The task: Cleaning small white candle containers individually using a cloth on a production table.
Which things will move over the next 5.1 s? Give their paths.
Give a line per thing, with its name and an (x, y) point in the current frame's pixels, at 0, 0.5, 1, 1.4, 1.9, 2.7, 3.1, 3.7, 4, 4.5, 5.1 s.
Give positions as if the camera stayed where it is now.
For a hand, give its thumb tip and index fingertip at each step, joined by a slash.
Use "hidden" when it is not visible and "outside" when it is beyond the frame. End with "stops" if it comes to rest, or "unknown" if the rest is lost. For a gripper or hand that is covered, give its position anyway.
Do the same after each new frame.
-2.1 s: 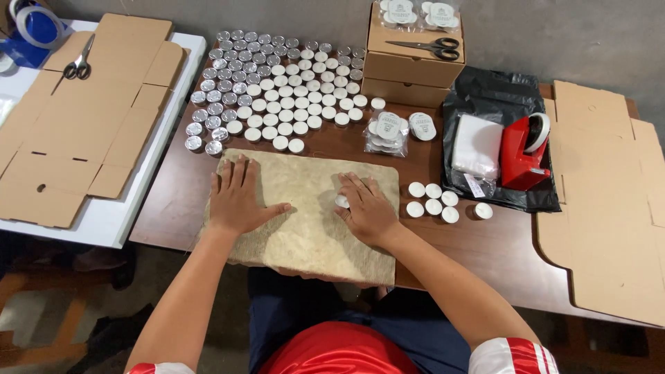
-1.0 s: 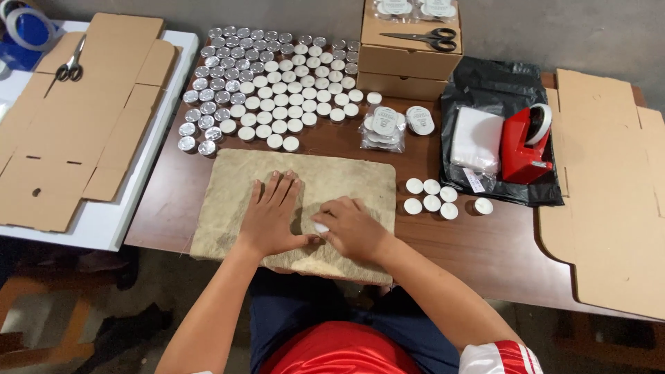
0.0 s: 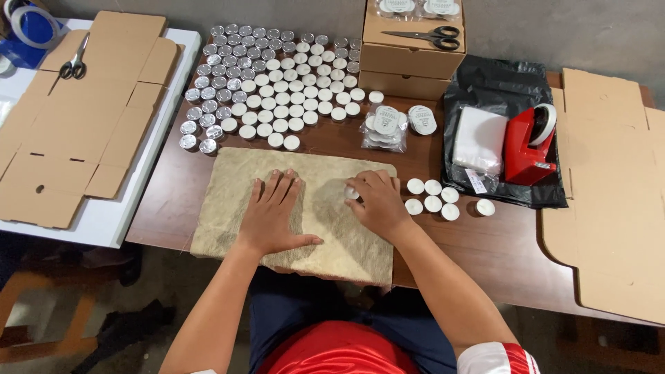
white tealight candle in metal cup: (352, 192) (340, 201) (341, 201) (348, 195) (335, 207) (334, 215) (336, 207) (334, 209) (333, 208) (333, 208) (343, 202)
right hand: (348, 202)/(348, 183) (339, 212)/(340, 197) (335, 213)/(339, 197) (343, 204)/(348, 188) (342, 205)/(334, 200) (332, 227)/(330, 209) (338, 219)/(329, 194) (335, 220)/(333, 205) (333, 221)/(337, 210) (342, 216)/(333, 188) (338, 213)/(338, 195)

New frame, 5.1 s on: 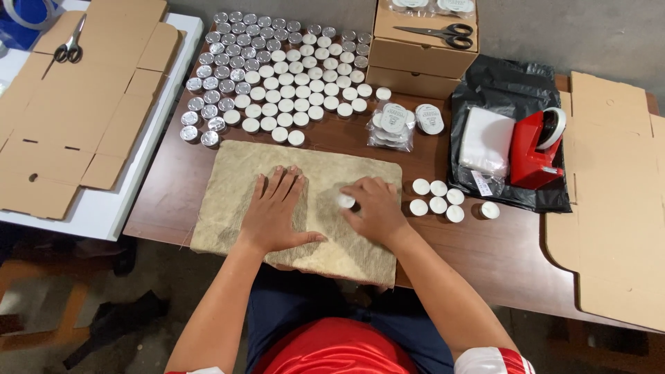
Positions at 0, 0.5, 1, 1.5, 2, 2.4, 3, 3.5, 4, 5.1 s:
white tealight candle in metal cup: (347, 201) (332, 223) (339, 213) (352, 194) (333, 214) (341, 210) (335, 221) (345, 208) (346, 198) (342, 209)
right hand: (342, 212)/(341, 193) (331, 233)/(325, 218) (333, 223)/(329, 207) (350, 204)/(347, 189) (330, 225)/(320, 207) (334, 217)/(331, 201) (329, 231)/(326, 214) (343, 220)/(341, 201) (342, 208)/(347, 193) (340, 221)/(341, 206)

